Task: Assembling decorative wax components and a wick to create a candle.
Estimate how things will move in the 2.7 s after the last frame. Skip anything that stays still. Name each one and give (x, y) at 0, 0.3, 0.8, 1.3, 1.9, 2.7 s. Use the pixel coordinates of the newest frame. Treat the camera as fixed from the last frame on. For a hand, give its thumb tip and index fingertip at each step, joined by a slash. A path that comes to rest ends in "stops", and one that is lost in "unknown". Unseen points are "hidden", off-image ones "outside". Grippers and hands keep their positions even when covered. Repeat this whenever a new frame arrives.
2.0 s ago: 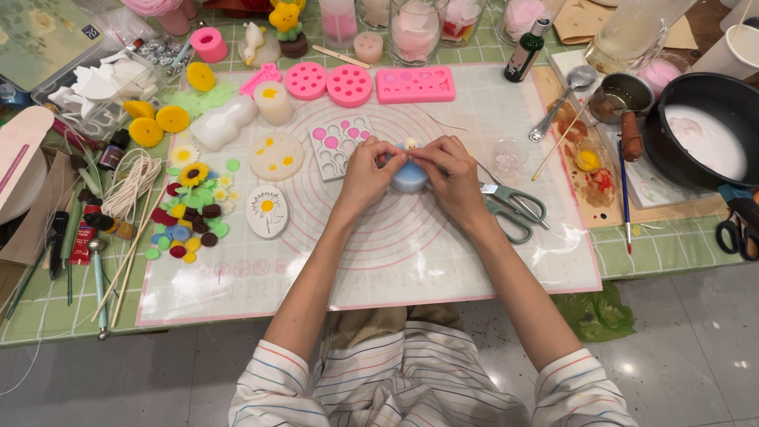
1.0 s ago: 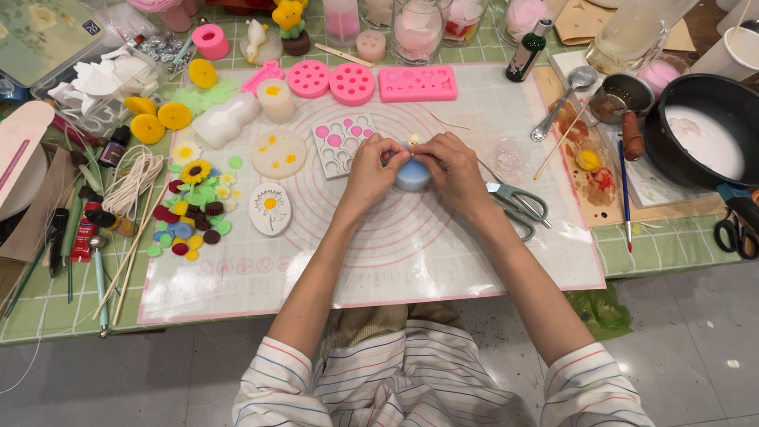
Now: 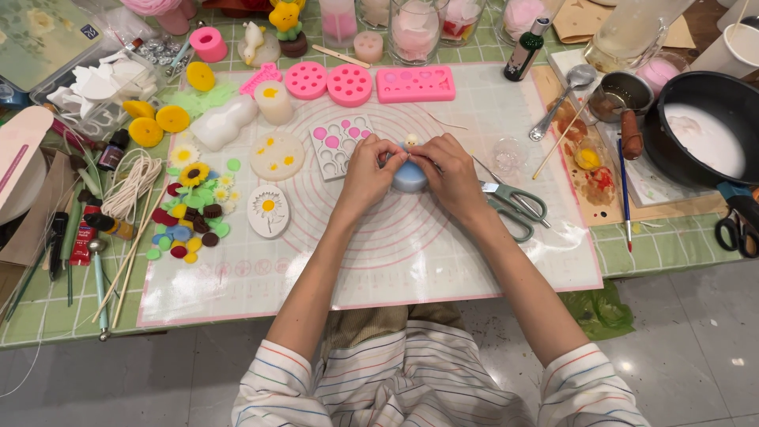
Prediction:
right hand: (414, 160)/(413, 149) (414, 160)/(414, 149) (415, 162)/(413, 145) (413, 162)/(414, 150) (413, 164)/(413, 147) (484, 148)/(487, 144)

